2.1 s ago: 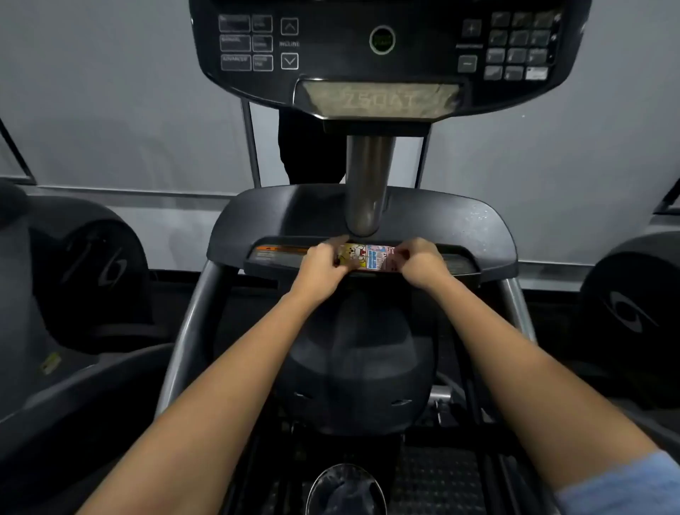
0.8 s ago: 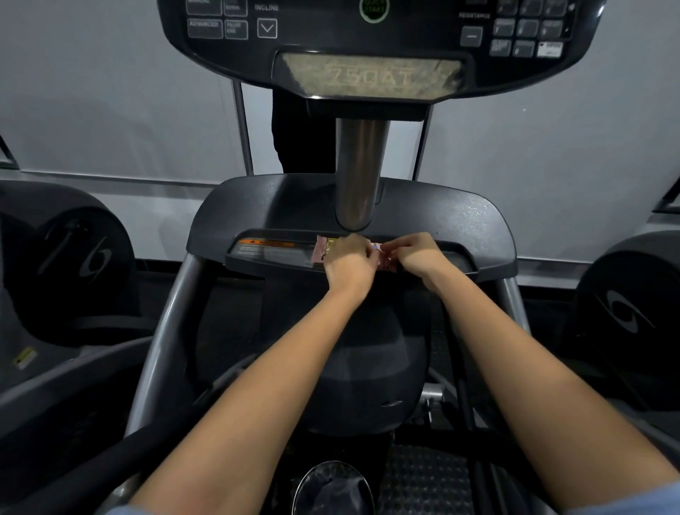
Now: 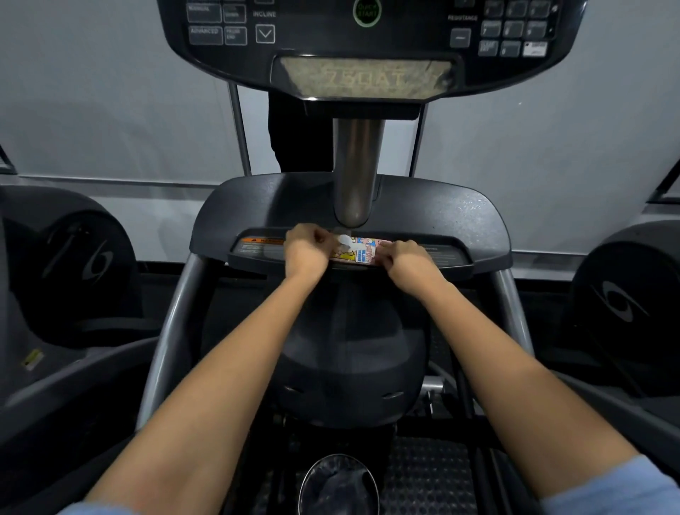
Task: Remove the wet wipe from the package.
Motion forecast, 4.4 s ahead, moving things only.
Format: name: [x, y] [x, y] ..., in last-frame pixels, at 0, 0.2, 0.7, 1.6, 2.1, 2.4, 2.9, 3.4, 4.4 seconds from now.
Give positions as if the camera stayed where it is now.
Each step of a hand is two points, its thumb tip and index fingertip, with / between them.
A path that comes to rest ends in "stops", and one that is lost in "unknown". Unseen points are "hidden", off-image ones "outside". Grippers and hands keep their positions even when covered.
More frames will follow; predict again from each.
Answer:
white wet wipe: hidden hidden hidden hidden [376, 211] [386, 238] [386, 239] [375, 242] hidden
left hand: [331, 234]/[330, 239] [308, 240]/[312, 246] [321, 237]/[318, 235] [353, 254]/[342, 237] [357, 261]/[337, 222] [360, 260]/[335, 227] [383, 275]/[365, 247] [367, 259]/[353, 243] unknown
right hand: [380, 253]/[378, 248] [380, 253]/[380, 248] [372, 242]/[366, 237] [360, 230]/[355, 233] [390, 206]/[386, 203] [391, 250]/[393, 234] [392, 242]/[393, 234] [396, 237]/[379, 233] unknown

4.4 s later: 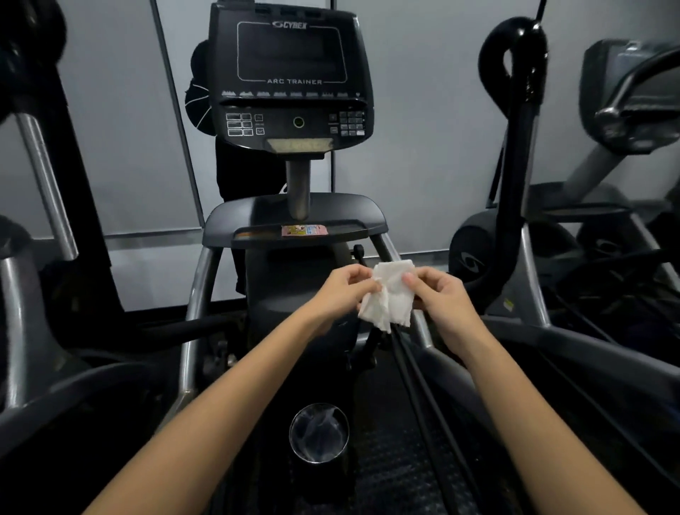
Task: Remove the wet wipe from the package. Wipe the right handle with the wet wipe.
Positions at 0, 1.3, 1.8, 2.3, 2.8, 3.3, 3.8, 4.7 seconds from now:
white wet wipe: [389, 294] [536, 219] [514, 227] [542, 202] [571, 187] [522, 202] [522, 180] [517, 177]
left hand: [378, 289]/[382, 284] [532, 192]/[525, 200] [527, 202]/[520, 205] [518, 194]/[530, 201] [503, 229]/[494, 209] [505, 237]/[504, 218] [515, 237]/[507, 213] [511, 238]/[493, 229]
right hand: [403, 277]/[397, 284] [569, 219]/[563, 204] [536, 206]/[533, 207] [523, 223]/[524, 218] [584, 197]/[574, 180] [520, 224]/[518, 196] [518, 204]/[517, 173] [514, 210]/[508, 179]

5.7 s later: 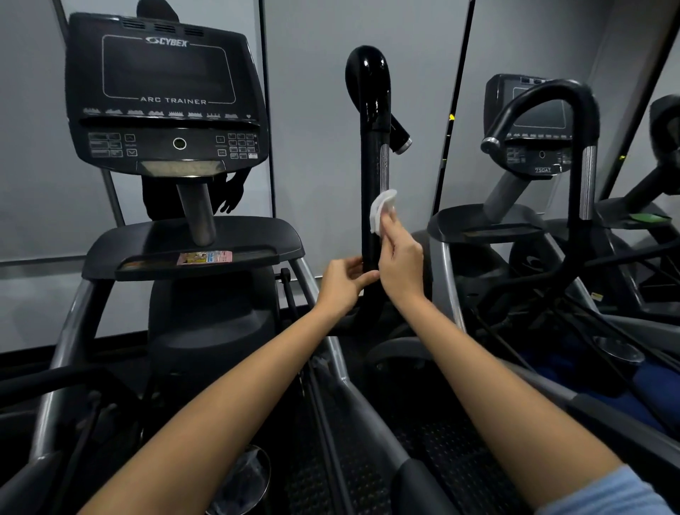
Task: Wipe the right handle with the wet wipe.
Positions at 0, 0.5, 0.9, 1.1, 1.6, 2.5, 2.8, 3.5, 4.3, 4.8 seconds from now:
white wet wipe: [381, 209] [374, 198] [372, 195] [373, 210] [374, 212] [376, 201] [379, 222] [390, 178] [372, 165] [373, 191]
left hand: [378, 273]/[371, 260] [379, 270]/[370, 246] [379, 272]/[370, 248] [377, 272]/[369, 247] [379, 271]/[366, 246] [378, 259]/[374, 245] stops
right hand: [386, 232]/[384, 203] [378, 241]/[365, 200] [379, 233]/[364, 200] [377, 257]/[364, 215] [381, 255]/[364, 212] [381, 227]/[377, 191] [385, 250]/[383, 214] [389, 197]/[372, 192] [384, 197]/[378, 151] [376, 232]/[365, 201]

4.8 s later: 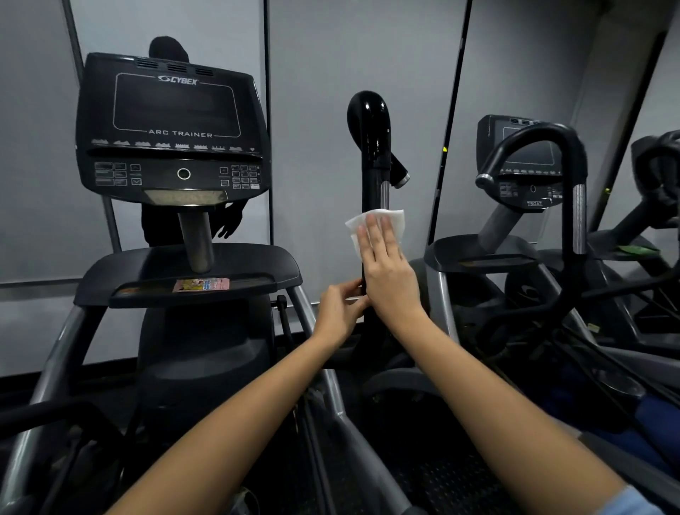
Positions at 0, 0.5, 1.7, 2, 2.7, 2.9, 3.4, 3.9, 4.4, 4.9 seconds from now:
white wet wipe: [374, 225] [373, 224] [375, 220] [374, 188] [375, 184] [375, 196] [376, 221] [375, 270] [375, 271] [377, 225]
left hand: [374, 293]/[373, 282] [372, 296]/[374, 289] [376, 271]/[373, 258] [377, 273]/[373, 260] [377, 273]/[374, 261] [378, 273]/[373, 261] [367, 267]/[377, 267] [364, 268]/[377, 270] [348, 250]/[370, 279] [357, 253]/[377, 263]
right hand: [377, 265]/[366, 234] [364, 263]/[362, 225] [381, 252]/[379, 206] [382, 214]/[383, 174] [382, 211]/[380, 172] [384, 222]/[377, 184] [386, 247]/[377, 212] [389, 302]/[377, 261] [380, 310]/[364, 268] [377, 257]/[368, 218]

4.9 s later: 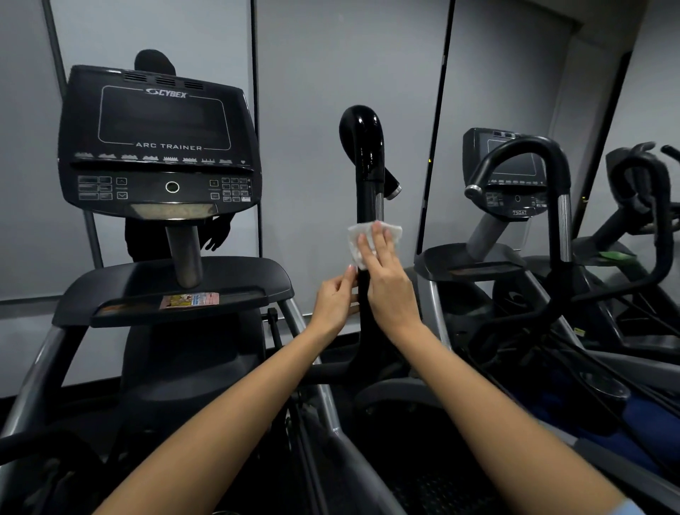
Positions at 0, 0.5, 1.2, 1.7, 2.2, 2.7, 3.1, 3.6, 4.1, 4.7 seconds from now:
white wet wipe: [372, 238] [369, 224] [369, 140] [365, 157] [370, 160] [362, 141] [361, 152] [359, 153] [356, 150] [351, 144]
left hand: [353, 266]/[373, 276] [372, 255]/[370, 252] [359, 216]/[347, 208] [374, 225]/[364, 208] [373, 225]/[365, 207] [373, 227]/[363, 208] [367, 210]/[364, 196] [371, 199]/[367, 188] [371, 202]/[370, 193] [371, 201]/[372, 202]
right hand: [372, 269]/[363, 230] [376, 245]/[376, 206] [389, 152]/[369, 134] [376, 168]/[364, 168] [369, 178]/[364, 171] [372, 157]/[358, 143] [376, 166]/[366, 160] [379, 187]/[366, 173] [378, 177]/[365, 168] [375, 170]/[360, 162]

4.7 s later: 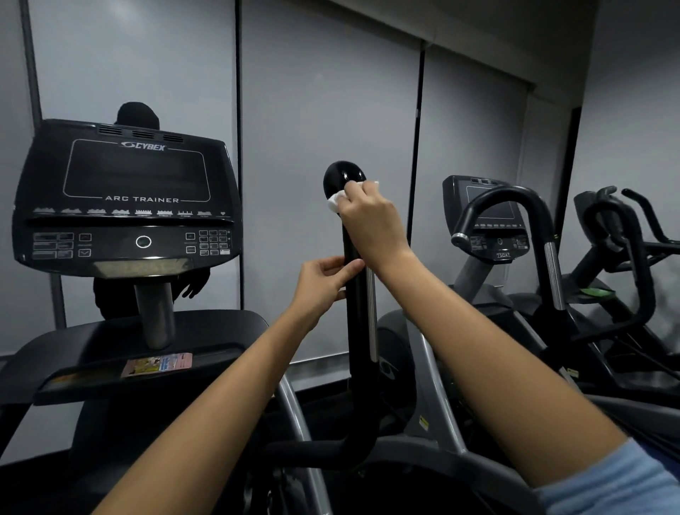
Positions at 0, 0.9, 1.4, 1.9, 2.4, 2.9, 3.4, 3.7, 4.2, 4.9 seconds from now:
white wet wipe: [337, 201] [364, 181] [366, 190] [346, 205] [346, 195] [345, 172] [334, 163] [329, 167] [328, 162] [337, 161]
left hand: [361, 261]/[361, 260] [361, 263]/[357, 258] [360, 265]/[359, 260] [358, 264]/[359, 261] [357, 244]/[356, 238] [357, 249]/[358, 242] [357, 250]/[355, 242] [357, 248]/[355, 239] [357, 248]/[356, 239] [360, 240]/[362, 237]
right hand: [363, 227]/[347, 219] [378, 192]/[367, 182] [378, 203]/[369, 193] [363, 223]/[352, 217] [366, 210]/[352, 198] [351, 169]/[359, 177] [348, 160]/[344, 161] [333, 160]/[348, 155] [332, 155]/[348, 154] [350, 156]/[346, 158]

